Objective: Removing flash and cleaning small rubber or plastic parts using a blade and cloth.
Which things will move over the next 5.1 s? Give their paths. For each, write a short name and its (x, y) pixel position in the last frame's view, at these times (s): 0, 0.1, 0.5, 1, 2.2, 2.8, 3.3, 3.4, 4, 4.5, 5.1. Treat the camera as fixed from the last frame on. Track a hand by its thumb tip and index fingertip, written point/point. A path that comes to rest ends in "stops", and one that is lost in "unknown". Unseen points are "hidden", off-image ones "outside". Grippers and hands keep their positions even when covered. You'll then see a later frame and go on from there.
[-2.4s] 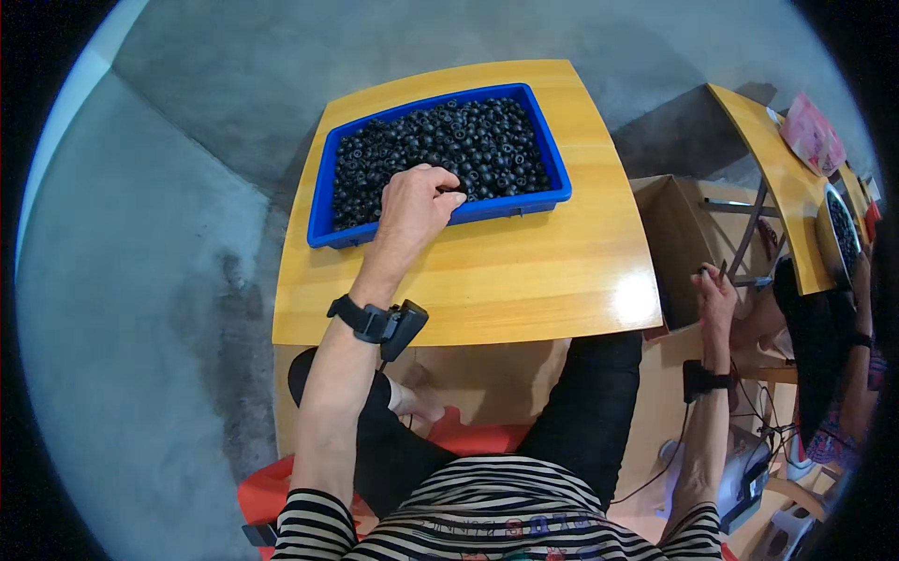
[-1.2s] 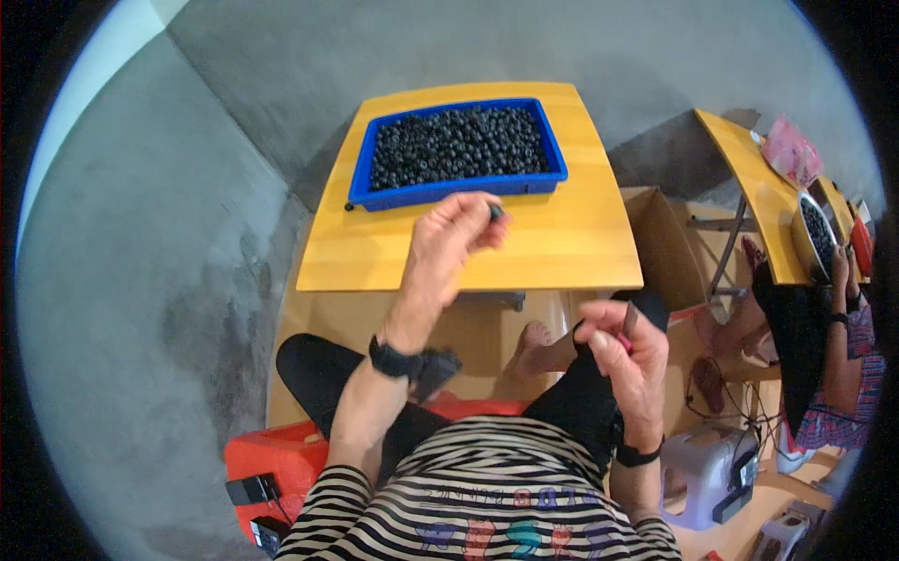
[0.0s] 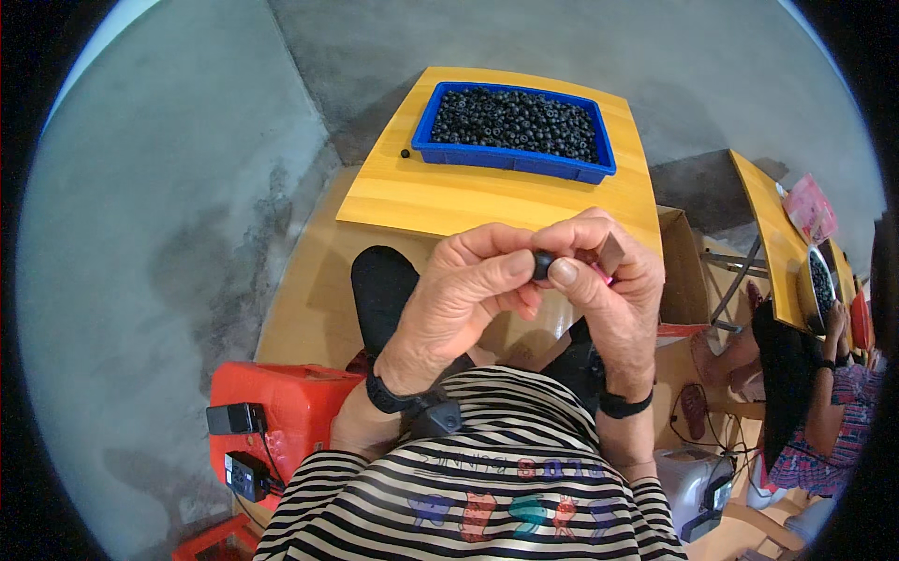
small blade with pink handle: (608, 261) (595, 284) (539, 295) (519, 305) (515, 302) (564, 277) (556, 285) (561, 275) (590, 277) (625, 279) (702, 298)
small black rubber cap: (542, 264) (522, 261) (507, 266) (506, 282) (507, 286) (505, 287) (519, 297) (521, 297) (554, 287) (596, 282) hidden
left hand: (517, 256)/(535, 243) (501, 253)/(520, 241) (488, 258)/(504, 250) (488, 275)/(503, 264) (492, 279)/(501, 270) (490, 280)/(497, 277) (507, 289)/(508, 277) (508, 288)/(510, 279) (546, 277)/(548, 268) (593, 266)/(594, 261) (542, 145)/(536, 136)
right hand: (548, 273)/(548, 240) (547, 283)/(553, 242) (517, 324)/(534, 278) (512, 318)/(526, 289) (511, 312)/(526, 292) (549, 279)/(549, 272) (527, 293)/(527, 296) (536, 283)/(528, 290) (563, 280)/(557, 288) (606, 278)/(597, 278) (692, 292)/(689, 290)

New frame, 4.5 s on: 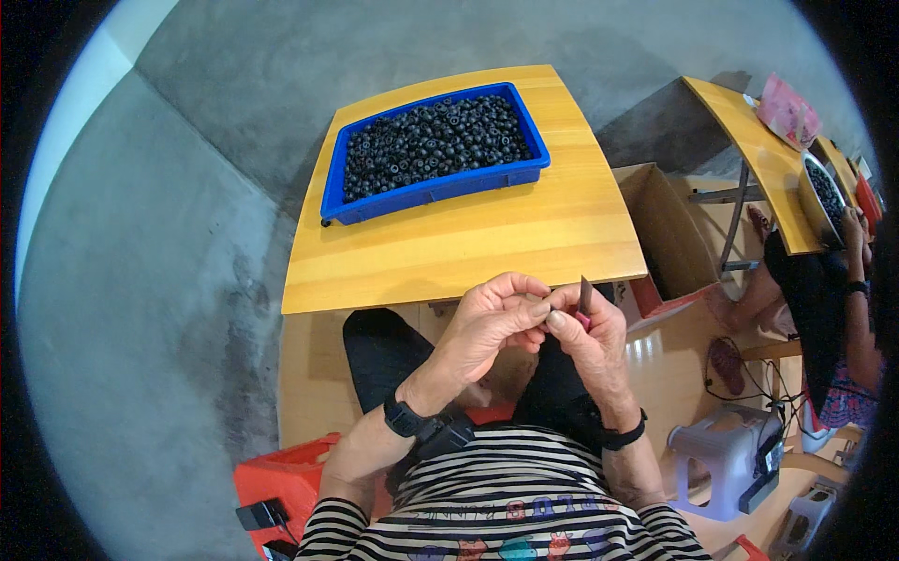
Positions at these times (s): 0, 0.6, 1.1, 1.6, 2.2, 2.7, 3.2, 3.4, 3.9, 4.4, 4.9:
small blade with pink handle: (584, 303) (701, 258) (706, 258) (567, 282) (574, 366) (576, 378) (571, 383) (586, 374) (504, 438) (484, 419) (483, 416)
small black rubber cap: hidden hidden hidden (463, 288) (477, 367) (478, 390) (482, 396) (478, 395) (456, 403) stops
left hand: (538, 301)/(542, 290) (458, 159)/(450, 151) (455, 163)/(449, 159) (465, 294)/(456, 262) (469, 389)/(475, 337) (466, 396)/(483, 366) (464, 398)/(487, 376) (455, 400)/(476, 370) (427, 403)/(447, 376) stops
right hand: (558, 311)/(549, 311) (689, 255)/(685, 253) (692, 250)/(686, 242) (523, 305)/(514, 279) (485, 384)/(483, 349) (490, 399)/(485, 377) (491, 389)/(493, 384) (500, 384)/(503, 367) (481, 469)/(495, 394) (473, 439)/(487, 396) (475, 435)/(490, 397)

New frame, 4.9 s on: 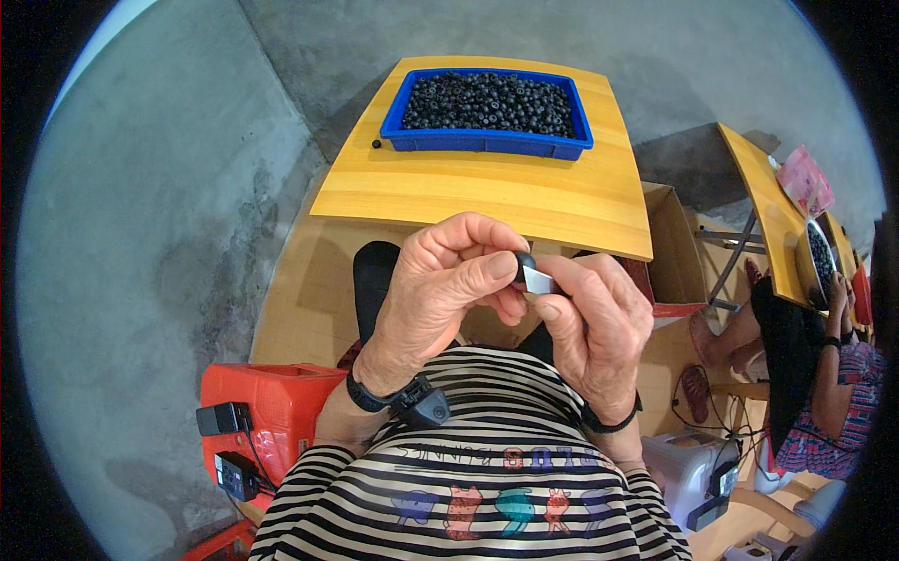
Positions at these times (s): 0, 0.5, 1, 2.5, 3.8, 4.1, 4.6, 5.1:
small blade with pink handle: (541, 282) (538, 288) (594, 273) (581, 293) (552, 289) (541, 287) stops
small black rubber cap: (524, 265) (521, 271) (524, 268) (529, 287) (526, 265) stops
left hand: (501, 257)/(514, 244) (505, 266)/(510, 257) (505, 258)/(509, 253) (514, 277)/(524, 268) (508, 267)/(519, 243) (508, 267)/(520, 247) stops
right hand: (531, 299)/(549, 267) (530, 297)/(545, 270) (557, 288)/(561, 255) (532, 300)/(533, 266) (546, 297)/(558, 269) (533, 302)/(550, 273) stops

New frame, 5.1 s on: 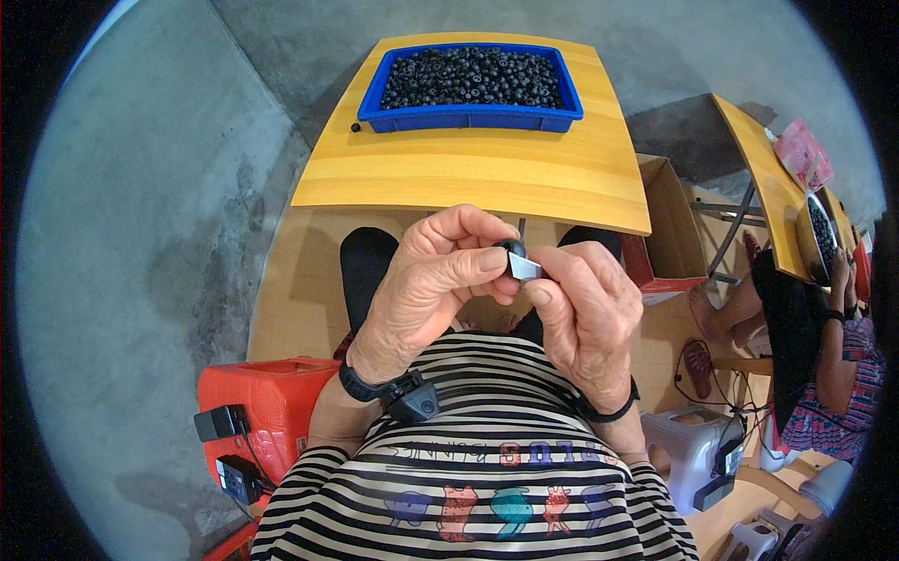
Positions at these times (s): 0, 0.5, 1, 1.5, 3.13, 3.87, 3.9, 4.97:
small blade with pink handle: (528, 268) (533, 238) (558, 261) (564, 239) (705, 242) (619, 197) (618, 198) (631, 193)
small black rubber cap: (511, 254) (512, 270) (517, 261) (520, 270) hidden hidden hidden hidden
left hand: (494, 253)/(504, 232) (498, 267)/(505, 246) (503, 261)/(506, 236) (508, 270)/(513, 235) (506, 105)/(504, 93) (495, 91)/(497, 89) (495, 92)/(497, 89) (508, 91)/(510, 86)
right hand: (522, 281)/(537, 259) (540, 254)/(549, 250) (520, 279)/(539, 247) (531, 254)/(527, 259) (691, 240)/(689, 239) (605, 198)/(602, 194) stops

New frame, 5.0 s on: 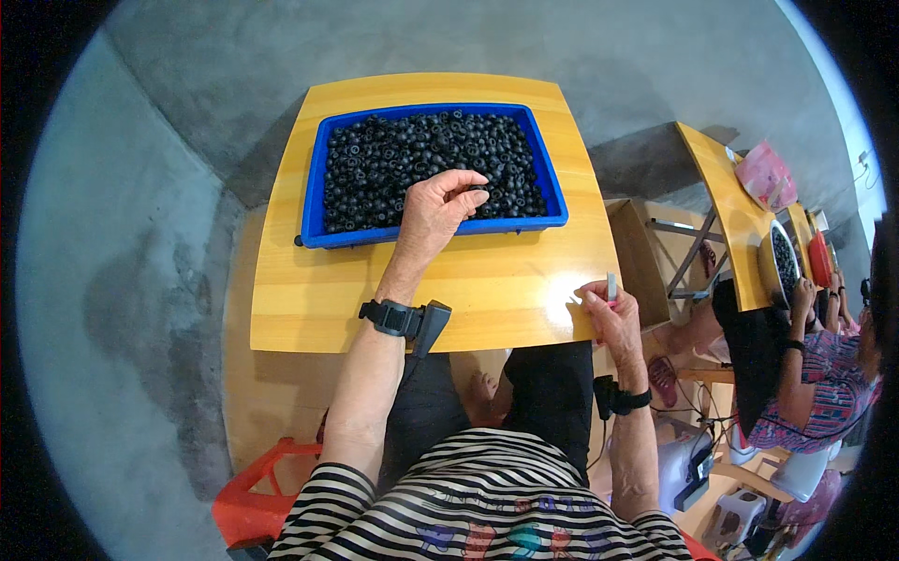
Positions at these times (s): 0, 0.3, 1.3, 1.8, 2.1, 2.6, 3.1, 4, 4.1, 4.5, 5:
small blade with pink handle: (611, 292) (613, 293) (607, 253) (618, 247) (599, 244) (553, 266) (536, 262) (538, 266) (538, 265) (585, 241) (573, 249)
small black rubber cap: (478, 189) (479, 185) (559, 261) (558, 251) (540, 249) (525, 240) (526, 246) (526, 253) (527, 252) (522, 253) (528, 257)
left hand: (482, 193)/(483, 183) (476, 192)/(483, 179) (542, 250)/(550, 243) (541, 236)/(545, 230) (526, 236)/(529, 231) (513, 224)/(518, 223) (513, 228)/(518, 227) (515, 239)/(510, 242) (515, 239)/(510, 243) (511, 237)/(507, 241) (517, 243)/(516, 246)
right hand: (589, 295)/(584, 295) (587, 298)/(584, 296) (574, 269)/(567, 249) (570, 255)/(565, 244) (554, 251)/(548, 240) (557, 274)/(554, 250) (536, 270)/(546, 260) (537, 270)/(544, 271) (537, 269)/(544, 271) (590, 243)/(567, 252) (538, 258)/(540, 253)

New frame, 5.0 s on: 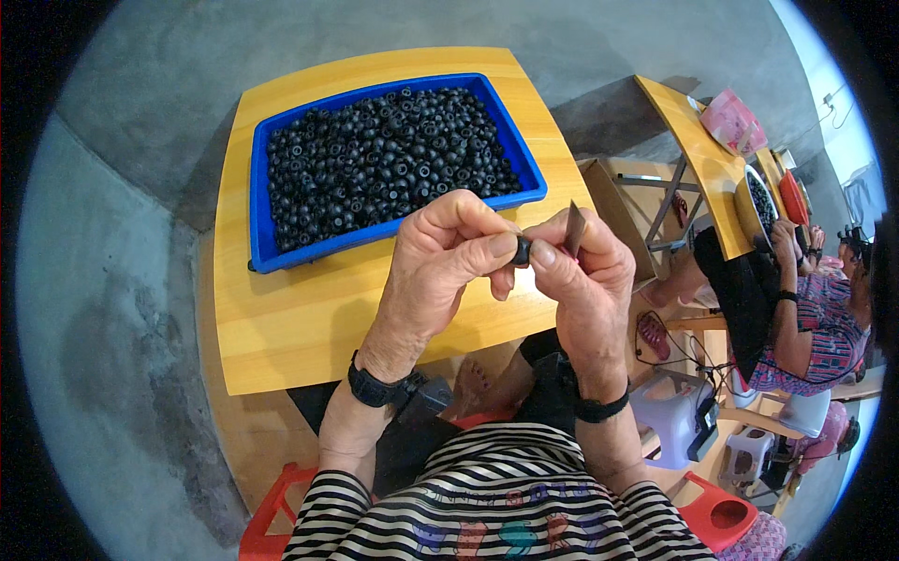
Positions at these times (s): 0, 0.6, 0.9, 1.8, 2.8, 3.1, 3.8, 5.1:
small blade with pink handle: (573, 234) (579, 231) (555, 240) hidden (519, 237) (528, 249) (556, 233) (503, 254)
small black rubber cap: hidden hidden hidden hidden (460, 219) (480, 227) (494, 238) (491, 235)
left hand: (507, 236)/(504, 239) (512, 240)/(509, 243) (506, 232)/(502, 233) (387, 201)/(382, 185) (441, 192)/(447, 189) (457, 204)/(466, 199) (473, 225)/(481, 225) (467, 221)/(476, 220)
right hand: (533, 250)/(533, 243) (545, 244)/(536, 236) (513, 253)/(516, 238) (638, 243)/(633, 230) (469, 259)/(482, 214) (477, 243)/(494, 211) (495, 242)/(502, 223) (502, 268)/(515, 246)

